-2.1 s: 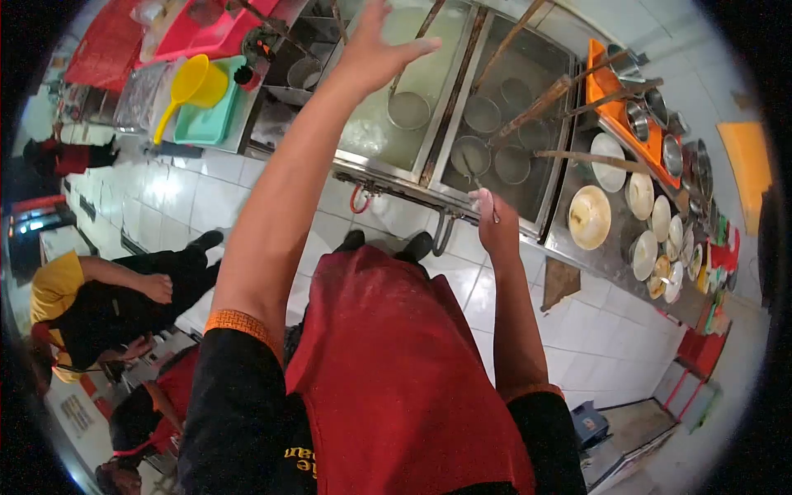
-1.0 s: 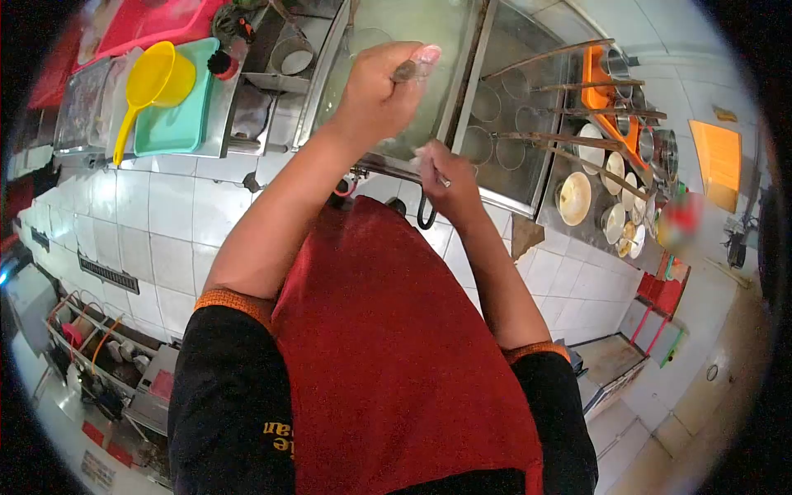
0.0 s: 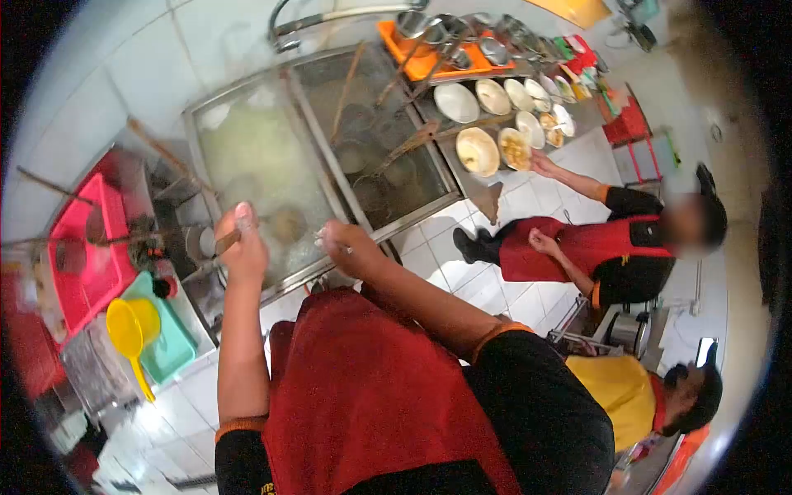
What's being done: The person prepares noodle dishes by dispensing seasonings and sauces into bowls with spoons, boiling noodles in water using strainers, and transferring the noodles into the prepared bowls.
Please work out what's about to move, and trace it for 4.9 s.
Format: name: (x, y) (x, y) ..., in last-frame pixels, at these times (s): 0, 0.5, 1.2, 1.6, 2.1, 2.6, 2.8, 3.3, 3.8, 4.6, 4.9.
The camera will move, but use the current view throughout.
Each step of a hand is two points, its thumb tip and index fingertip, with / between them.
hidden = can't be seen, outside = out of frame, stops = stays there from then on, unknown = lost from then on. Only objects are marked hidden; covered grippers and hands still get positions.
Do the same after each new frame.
wooden-handled noodle strainer: (286, 224) (290, 224) (290, 222) (297, 221) (273, 245) (273, 245) (273, 245) (273, 245) (273, 245) hidden hidden
wooden-handled noodle strainer: (240, 193) (240, 193) (240, 193) (240, 193) (240, 193) (251, 197) (275, 207) (307, 238) (310, 238) hidden hidden
long thin metal stirring utensil: (324, 239) (361, 252) (338, 244) (361, 237) (416, 210) (400, 253) (381, 273) (344, 300) (459, 283) (555, 283) hidden
left hand: (242, 202)/(248, 227) (252, 195)/(261, 216) (263, 188)/(263, 214) (284, 181)/(278, 205) (179, 164)/(165, 154) (209, 155)/(215, 179) (252, 184)/(246, 218) (294, 211)/(286, 236) (325, 210)/(318, 207) (550, 234)/(554, 219) (578, 268)/(573, 266)
right hand: (322, 246)/(325, 243) (329, 247)/(331, 241) (338, 244)/(335, 242) (342, 245)/(344, 241) (435, 199)/(423, 211) (412, 240)/(409, 251) (370, 249)/(373, 249) (342, 263)/(346, 264) (356, 258)/(361, 255) (521, 332)/(520, 331) (516, 338)/(519, 332)

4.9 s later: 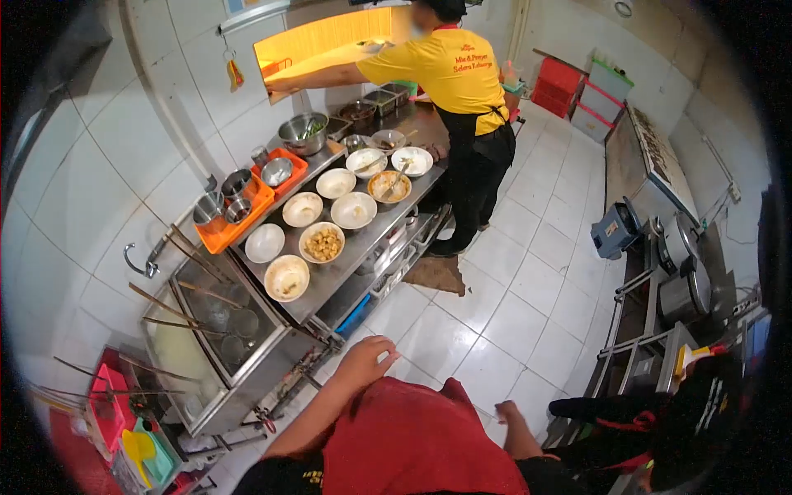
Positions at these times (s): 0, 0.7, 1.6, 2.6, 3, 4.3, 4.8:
left hand: (395, 350)/(390, 349) (509, 283)/(504, 281) (515, 227)/(510, 235) (524, 196)/(520, 204) (557, 163)/(555, 169) (569, 298)/(565, 307) (548, 212)/(548, 222)
right hand: (494, 416)/(497, 408) (542, 390)/(541, 394) (582, 279)/(584, 278) (578, 226)/(580, 228) (546, 176)/(542, 180) (562, 201)/(560, 200) (544, 185)/(543, 186)

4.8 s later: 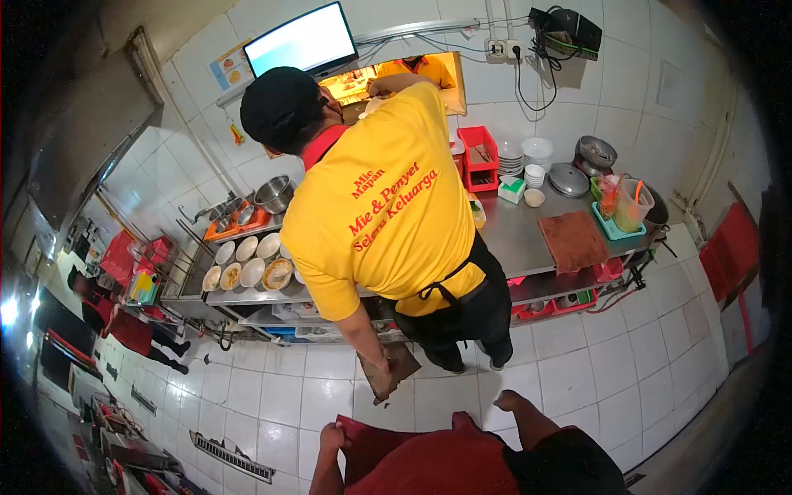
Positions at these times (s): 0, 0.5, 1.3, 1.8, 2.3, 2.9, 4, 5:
left hand: (346, 423)/(341, 428) (357, 465)/(354, 469) (282, 459)/(290, 463) (250, 479)/(255, 486) (251, 491)/(253, 494) (213, 378)/(215, 379) (204, 287)/(204, 284) (204, 273)/(202, 266)
right hand: (493, 404)/(500, 403) (520, 395)/(519, 392) (479, 378)/(481, 377) (389, 383)/(398, 383) (357, 386)/(366, 382) (229, 302)/(234, 303) (220, 257)/(220, 255) (230, 257)/(234, 253)

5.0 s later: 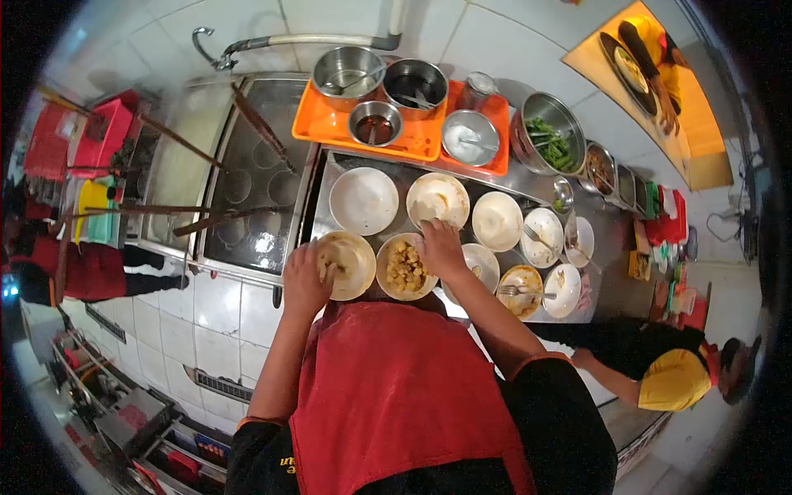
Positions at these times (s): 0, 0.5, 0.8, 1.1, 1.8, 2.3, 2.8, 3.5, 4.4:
steel pot of oil: (348, 77) (348, 77) (348, 77) (350, 73) (370, 96) (413, 217) (428, 214) (414, 206) (421, 215)
metal oil spoon: (351, 82) (351, 82) (351, 82) (351, 82) (375, 111) (422, 231) (437, 219) (458, 213) (440, 217)
left hand: (334, 267)/(315, 239) (375, 250)/(369, 223) (340, 126)/(331, 119) (338, 82)/(331, 89) (341, 117)/(332, 122) (388, 238)/(381, 248) (410, 228)/(401, 237) (397, 220)/(388, 233) (405, 223)/(395, 233)
right hand: (418, 234)/(424, 221) (419, 245)/(424, 230) (432, 245)/(435, 237) (464, 273)/(466, 270) (467, 231)/(468, 213) (454, 223)/(451, 221) (453, 215)/(459, 221) (488, 209)/(483, 229) (462, 218)/(463, 216)

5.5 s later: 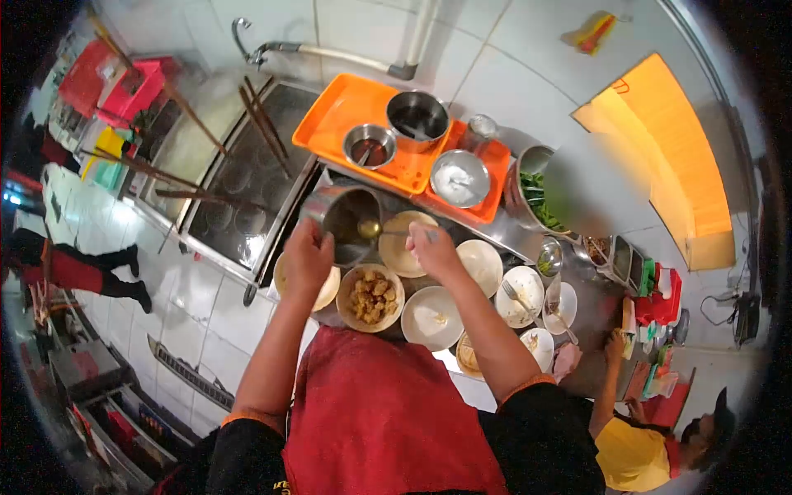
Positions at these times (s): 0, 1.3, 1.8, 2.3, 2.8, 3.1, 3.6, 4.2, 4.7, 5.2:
steel pot of oil: (343, 223) (383, 233) (347, 231) (355, 241) (324, 139) (340, 76) (356, 95) stops
metal oil spoon: (386, 231) (394, 244) (429, 248) (388, 241) (326, 142) (350, 79) (367, 100) stops
metal pepper shaker: (479, 132) (479, 132) (479, 132) (479, 132) (479, 132) (482, 132) (544, 135) (352, 210) (418, 218) (426, 251)
left hand: (325, 232)/(316, 235) (363, 233)/(352, 236) (316, 233)/(308, 237) (322, 244)/(311, 244) (290, 141)/(277, 147) (312, 86)/(303, 94) (335, 96)/(330, 104) (207, 241)/(210, 242) (180, 309)/(184, 317) (216, 320)/(220, 321)
right hand: (413, 223)/(413, 246) (419, 242)/(418, 254) (440, 265)/(445, 270) (432, 255)/(423, 257) (472, 179)/(498, 166) (466, 133)/(502, 125) (515, 124)/(547, 122) (331, 214)/(341, 187) (388, 224)/(415, 200) (418, 256)/(434, 240)

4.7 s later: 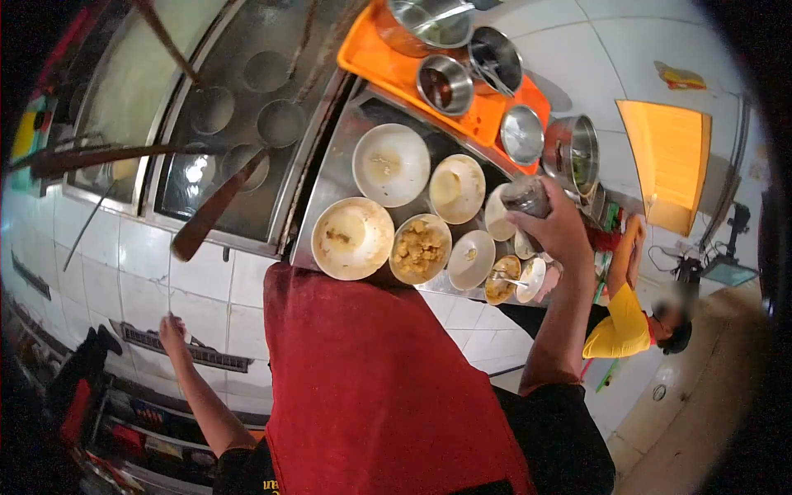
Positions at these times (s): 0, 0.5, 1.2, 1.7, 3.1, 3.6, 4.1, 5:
metal pepper shaker: (525, 198) (473, 197) (585, 109) (537, 86) stops
small metal seasoning spoon: (525, 142) (525, 142) (525, 142) (523, 139) (529, 157) (519, 149) (529, 166) (461, 171)
left hand: (167, 311)/(175, 318) (202, 295)/(207, 294) (242, 297)/(239, 291) (275, 325)/(266, 327) (299, 327)/(295, 327) (292, 330)/(291, 329) (287, 306)/(286, 307) (286, 315)/(286, 318)
right hand: (513, 211)/(527, 181) (474, 208)/(489, 192) (593, 113)/(615, 116) (557, 135)/(566, 128) (559, 172)/(555, 172) (544, 157)/(539, 154) (560, 180)/(559, 179) (499, 178)/(499, 178)

